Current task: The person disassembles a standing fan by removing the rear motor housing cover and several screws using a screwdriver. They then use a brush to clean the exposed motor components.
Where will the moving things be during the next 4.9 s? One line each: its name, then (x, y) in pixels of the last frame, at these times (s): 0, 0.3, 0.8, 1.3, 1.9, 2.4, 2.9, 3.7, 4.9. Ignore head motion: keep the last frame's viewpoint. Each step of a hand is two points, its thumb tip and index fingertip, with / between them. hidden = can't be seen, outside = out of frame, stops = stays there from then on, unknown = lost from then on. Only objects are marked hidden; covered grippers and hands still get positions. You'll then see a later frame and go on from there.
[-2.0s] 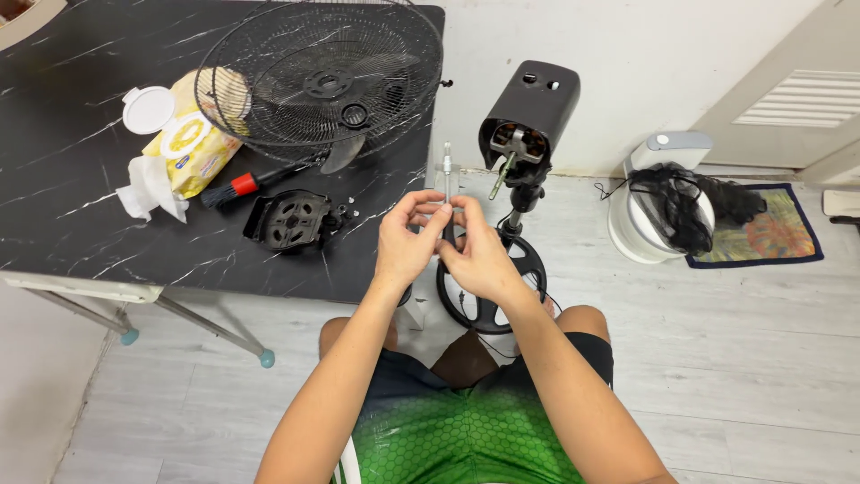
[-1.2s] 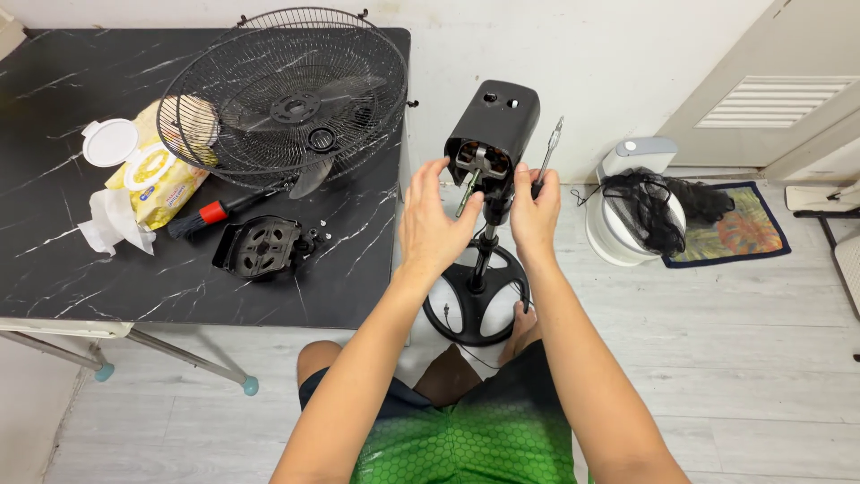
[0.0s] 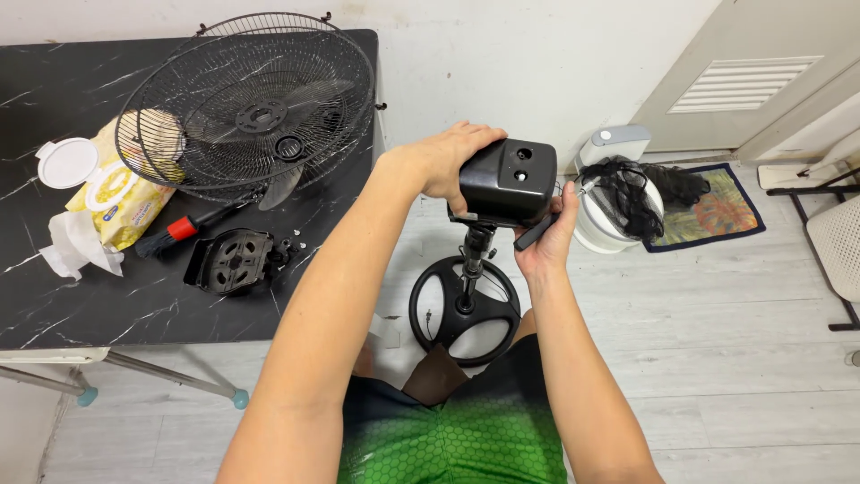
screwdriver with dark handle: (548, 223) (552, 239) (487, 251) (497, 243) (501, 244) (499, 238) (500, 232) (502, 228) (516, 247)
black rear motor housing cover: (508, 180) (517, 192) (477, 184) (479, 173) (473, 168) stops
fan stand with motor: (477, 242) (477, 238) (443, 229) stops
left hand: (453, 219)/(505, 133) (484, 174)/(535, 146) (472, 182)/(492, 140) (512, 179)/(501, 143) (505, 155)/(495, 143) stops
right hand: (573, 181)/(543, 186) (552, 213)/(550, 213) (481, 258)/(481, 245) (499, 254)/(493, 231) (502, 253)/(496, 240) (502, 246)/(495, 229) (501, 242)/(503, 234) (500, 239)/(504, 240) (504, 214)/(494, 229)

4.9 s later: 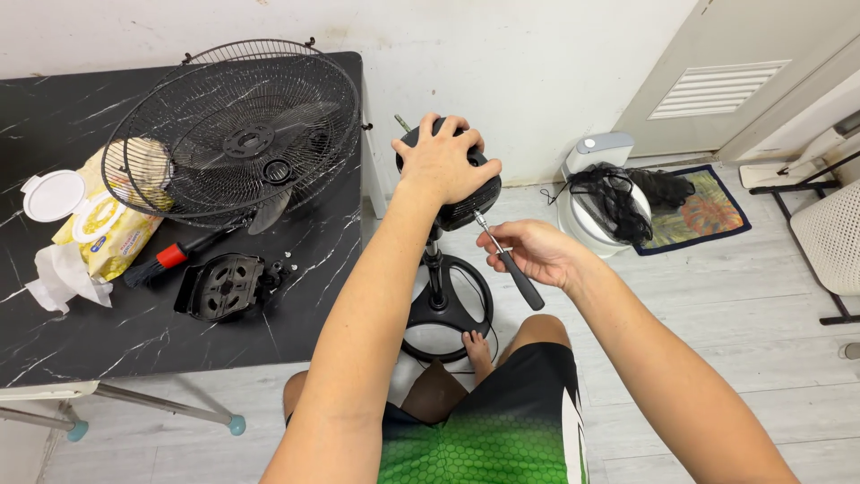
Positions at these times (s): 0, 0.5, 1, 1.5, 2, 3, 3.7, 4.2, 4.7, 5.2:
screwdriver with dark handle: (507, 259) (502, 260) (503, 262) (509, 265) (514, 253) (468, 234) (482, 246) (483, 248) (494, 240) (495, 254)
black rear motor housing cover: (460, 181) (459, 180) (458, 178) (460, 177) (458, 172) (460, 167) (472, 180) (477, 187) (468, 171) (484, 187)
fan stand with motor: (434, 242) (435, 244) (437, 241) (438, 237) (441, 234) (434, 228) (442, 237) (446, 227) stops
left hand: (490, 169)/(475, 155) (491, 173)/(476, 155) (492, 170)/(473, 125) (457, 146)/(436, 126) (436, 126)/(428, 124) (417, 122)/(421, 118) (452, 138)/(453, 127) (462, 145)/(467, 139) (423, 135)/(425, 123) (446, 143)/(448, 130)
right hand: (493, 227)/(484, 241) (489, 223)/(473, 242) (473, 235)/(488, 236) (480, 239)/(495, 241) (487, 239)/(493, 244) (499, 193)/(484, 186) (514, 211)/(497, 202) (505, 219)/(491, 206) (530, 208)/(507, 201) (524, 215)/(507, 207)

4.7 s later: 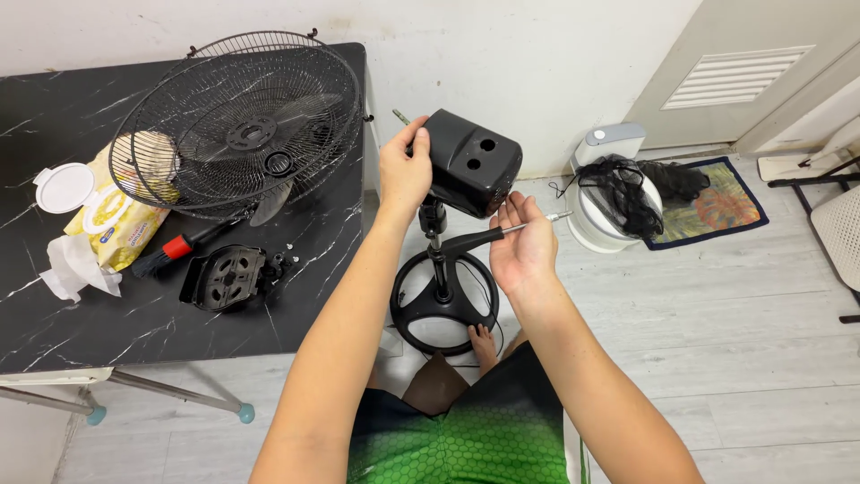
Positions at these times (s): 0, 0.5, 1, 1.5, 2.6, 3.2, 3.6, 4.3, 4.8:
screwdriver with dark handle: (497, 234) (498, 247) (490, 266) hidden (490, 293) (394, 255) (326, 228) (294, 230) (297, 238)
black rear motor housing cover: (470, 164) (486, 180) (531, 210) (526, 231) (510, 226) (383, 239) (273, 286) (191, 293) (208, 286)
left hand: (424, 129)/(426, 117) (446, 136)/(449, 123) (515, 189)/(514, 167) (544, 263)/(548, 224) (501, 267)/(514, 249) (407, 301)/(310, 214) (319, 323)/(213, 277) (262, 314)/(136, 304) (274, 311)/(150, 300)
right hand: (533, 201)/(511, 194) (527, 208)/(510, 200) (556, 225)/(535, 209) (552, 237)/(527, 224) (528, 226)/(494, 227) (417, 214)/(409, 236) (321, 241)/(334, 260) (304, 242)/(300, 237) (307, 246)/(301, 237)

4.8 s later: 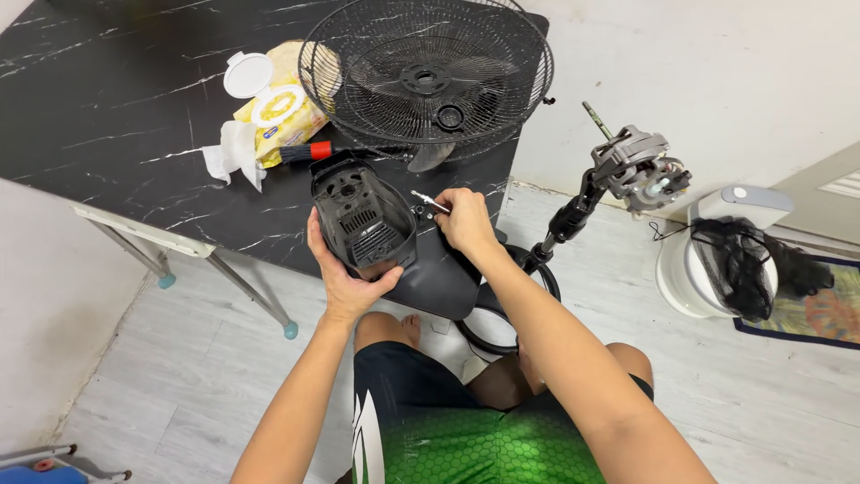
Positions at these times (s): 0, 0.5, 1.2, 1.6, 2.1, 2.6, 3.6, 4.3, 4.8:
screwdriver with dark handle: (441, 207) (445, 208) (452, 204) (438, 205) (430, 202) (467, 251) stops
black rear motor housing cover: (367, 226) (371, 226) (376, 227) (371, 227) (366, 225) (408, 259) stops
black brush with red collar: (332, 151) (332, 151) (332, 151) (332, 151) (332, 151) (334, 159) (284, 178) (576, 186) (728, 286)
left hand: (402, 271)/(310, 217) (403, 273)/(307, 216) (408, 271)/(316, 213) (401, 275)/(313, 214) (392, 283)/(312, 210) (299, 174)/(306, 161) (255, 204)/(239, 183) (529, 221)/(512, 186) (613, 247)/(580, 166)
right hand: (440, 217)/(437, 206) (438, 217)/(442, 200) (454, 211)/(457, 200) (442, 212)/(444, 203) (433, 195)/(434, 194) (381, 172)/(384, 163) (362, 193)/(361, 168) (567, 187)/(554, 174) (728, 255)/(724, 236)

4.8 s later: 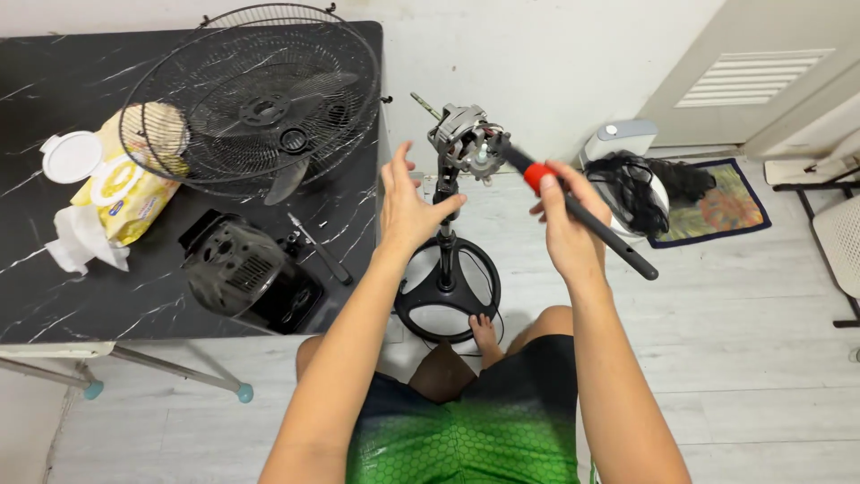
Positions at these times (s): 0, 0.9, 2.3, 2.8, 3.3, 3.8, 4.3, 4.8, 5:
black brush with red collar: (571, 204) (560, 125) (496, 96) (485, 101) (490, 86) (494, 82) (573, 117) (583, 142) (569, 167)
fan stand with motor: (447, 186) (447, 177) (452, 170) (452, 173) (452, 167) (452, 161) (453, 172) (471, 187) (472, 188)
left hand: (467, 205)/(415, 144) (450, 200)/(436, 183) (452, 199)/(439, 182) (453, 200)/(439, 180) (453, 198)/(439, 180) (454, 199)/(442, 183) (452, 201)/(439, 177) (462, 98)/(455, 73) (490, 94)/(487, 88)
right hand: (539, 181)/(538, 165) (525, 108)/(530, 135) (472, 94)/(492, 118) (470, 116)/(486, 128) (473, 99)/(502, 117) (476, 88)/(493, 112) (550, 106)/(535, 126) (557, 131)/(542, 148) (543, 148)/(531, 154)

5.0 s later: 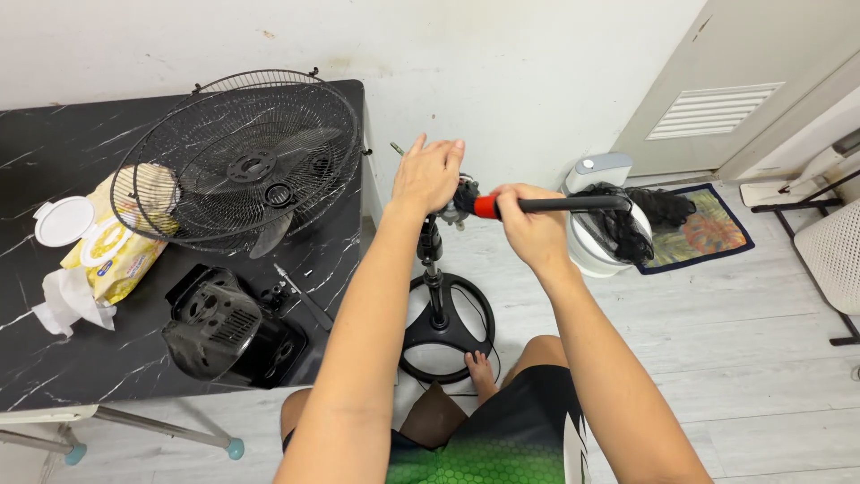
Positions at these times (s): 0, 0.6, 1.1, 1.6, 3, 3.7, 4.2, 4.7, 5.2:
black brush with red collar: (537, 204) (560, 206) (567, 189) (570, 187) (548, 165) (535, 154) (531, 167) (543, 167) (429, 201)
fan stand with motor: (430, 237) (428, 240) (440, 231) (444, 224) (446, 232) (444, 228) (445, 230) (448, 230) (437, 237)
left hand: (459, 140)/(458, 133) (454, 153)/(459, 167) (487, 246)/(405, 193) (479, 230)/(420, 184) (480, 239)/(420, 191) (480, 236)/(421, 196) (482, 238)/(431, 201) (486, 239)/(423, 194) (482, 241)/(424, 191)
right hand: (509, 189)/(500, 194) (535, 191)/(519, 199) (550, 176)/(548, 198) (549, 175)/(537, 184) (526, 160)/(528, 180) (516, 150)/(521, 174) (505, 159)/(505, 180) (520, 152)/(530, 181) (426, 211)/(451, 208)

